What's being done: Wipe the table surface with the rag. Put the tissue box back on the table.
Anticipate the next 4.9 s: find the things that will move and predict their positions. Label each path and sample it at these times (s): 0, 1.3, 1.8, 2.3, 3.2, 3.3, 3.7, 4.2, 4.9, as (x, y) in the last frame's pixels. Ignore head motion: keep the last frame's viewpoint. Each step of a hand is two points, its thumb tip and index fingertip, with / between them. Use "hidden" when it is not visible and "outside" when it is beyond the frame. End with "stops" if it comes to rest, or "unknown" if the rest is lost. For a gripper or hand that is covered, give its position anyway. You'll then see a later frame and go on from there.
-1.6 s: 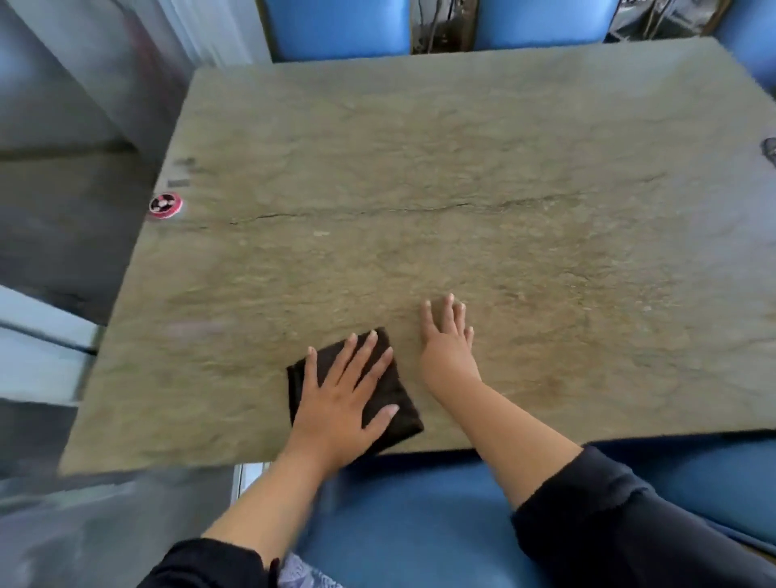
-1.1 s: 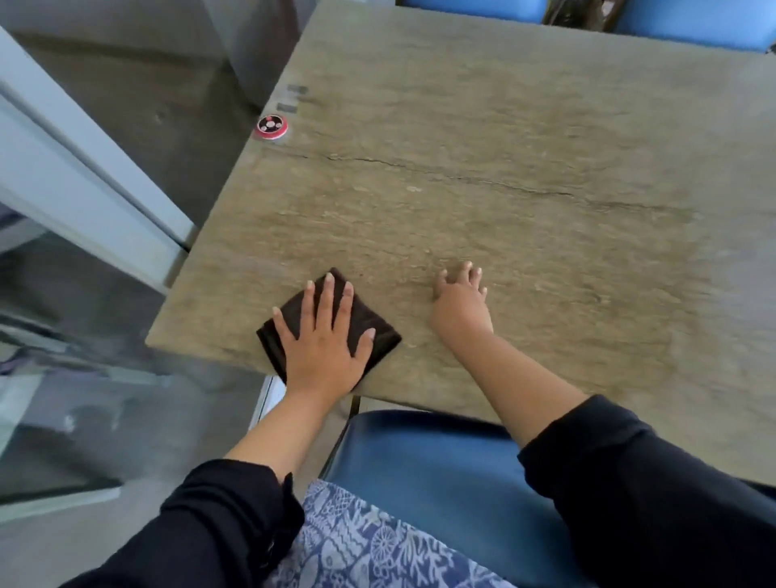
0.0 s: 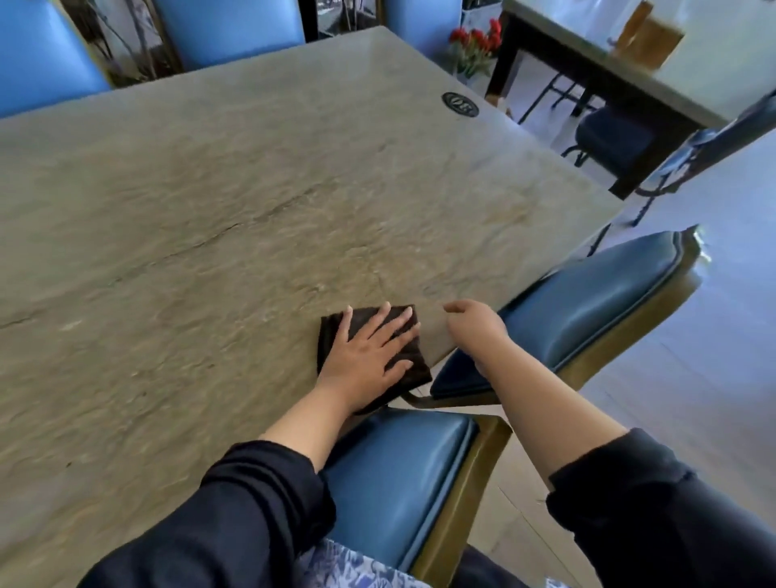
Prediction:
dark brown rag: (371, 352) (670, 175) (714, 134) (661, 119) (523, 114) (504, 121) (472, 142) stops
left hand: (410, 360)/(418, 322) (663, 127)/(660, 140) (660, 115)/(667, 126) (638, 126)/(619, 132) (501, 124)/(496, 118) (486, 133)/(480, 128) (462, 159)/(452, 153) (479, 144)/(470, 143) (491, 120)/(481, 120)
right hand: (456, 317)/(443, 302) (678, 157)/(654, 163) (707, 112)/(715, 108) (666, 104)/(658, 96) (525, 118)/(516, 118) (508, 127)/(499, 127) (486, 148)/(473, 146) (513, 133)/(506, 135) (511, 131)/(504, 104)

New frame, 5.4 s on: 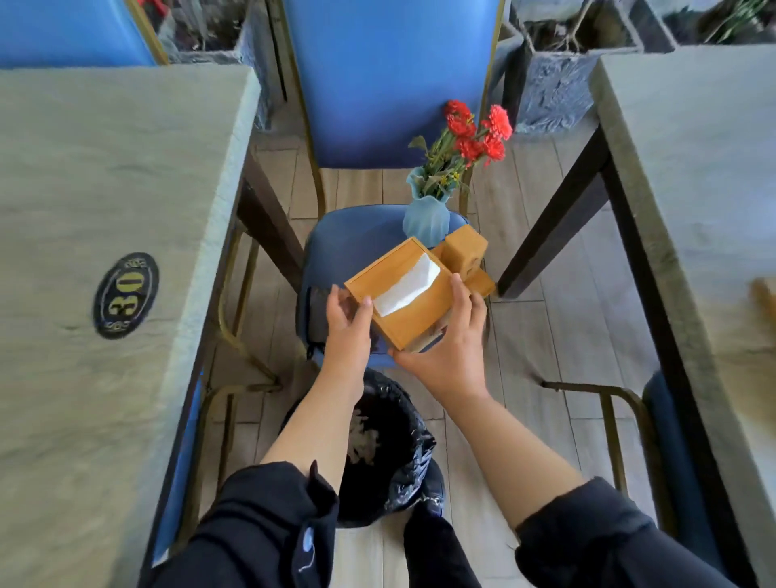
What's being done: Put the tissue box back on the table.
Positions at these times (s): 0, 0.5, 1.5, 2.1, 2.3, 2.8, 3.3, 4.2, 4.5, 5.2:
wooden tissue box: (406, 292) (113, 502) outside outside outside outside outside outside outside outside
left hand: (369, 295)/(339, 281) outside outside outside outside outside outside outside outside outside
right hand: (387, 352)/(456, 275) outside/(165, 517) outside outside outside outside outside outside outside outside

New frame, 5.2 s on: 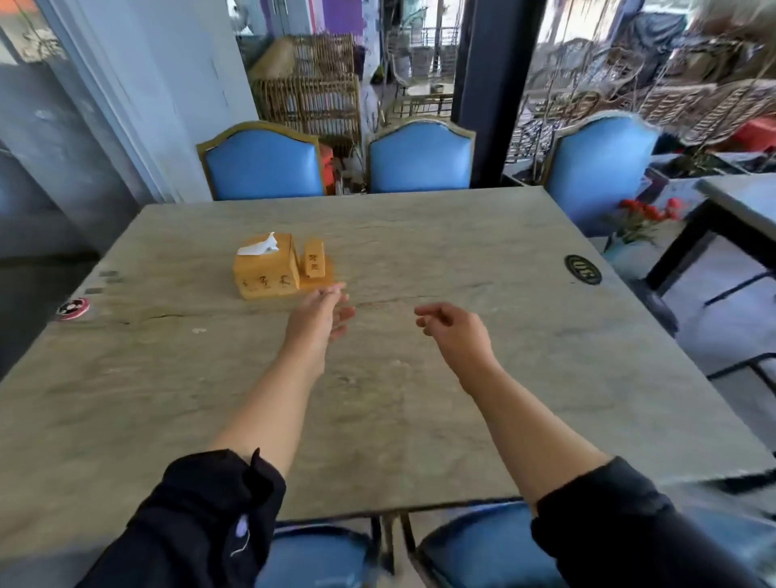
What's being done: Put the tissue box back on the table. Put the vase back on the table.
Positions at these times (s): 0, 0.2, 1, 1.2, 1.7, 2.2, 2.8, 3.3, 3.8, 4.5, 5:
blue vase with red flowers: (618, 252) (618, 252) (618, 252) (618, 252) (618, 252) (618, 252) (623, 251) (680, 233) (685, 272) (487, 262) (385, 266)
left hand: (336, 290)/(347, 285) (442, 303)/(456, 302) (689, 274)/(712, 268) (683, 267)/(704, 261) (649, 256)/(657, 249) (610, 265)/(602, 257) (619, 265)/(609, 251) (672, 255)/(658, 236) (690, 296)/(679, 274) (472, 295)/(463, 274) (375, 290)/(370, 272)
right hand: (429, 318)/(415, 312) (567, 348)/(547, 342) (766, 303)/(755, 299) (730, 275)/(723, 268) (681, 260)/(677, 254) (621, 266)/(626, 252) (626, 262)/(631, 246) (691, 247)/(694, 219) (695, 301)/(686, 254) (494, 286)/(498, 241) (382, 287)/(404, 251)

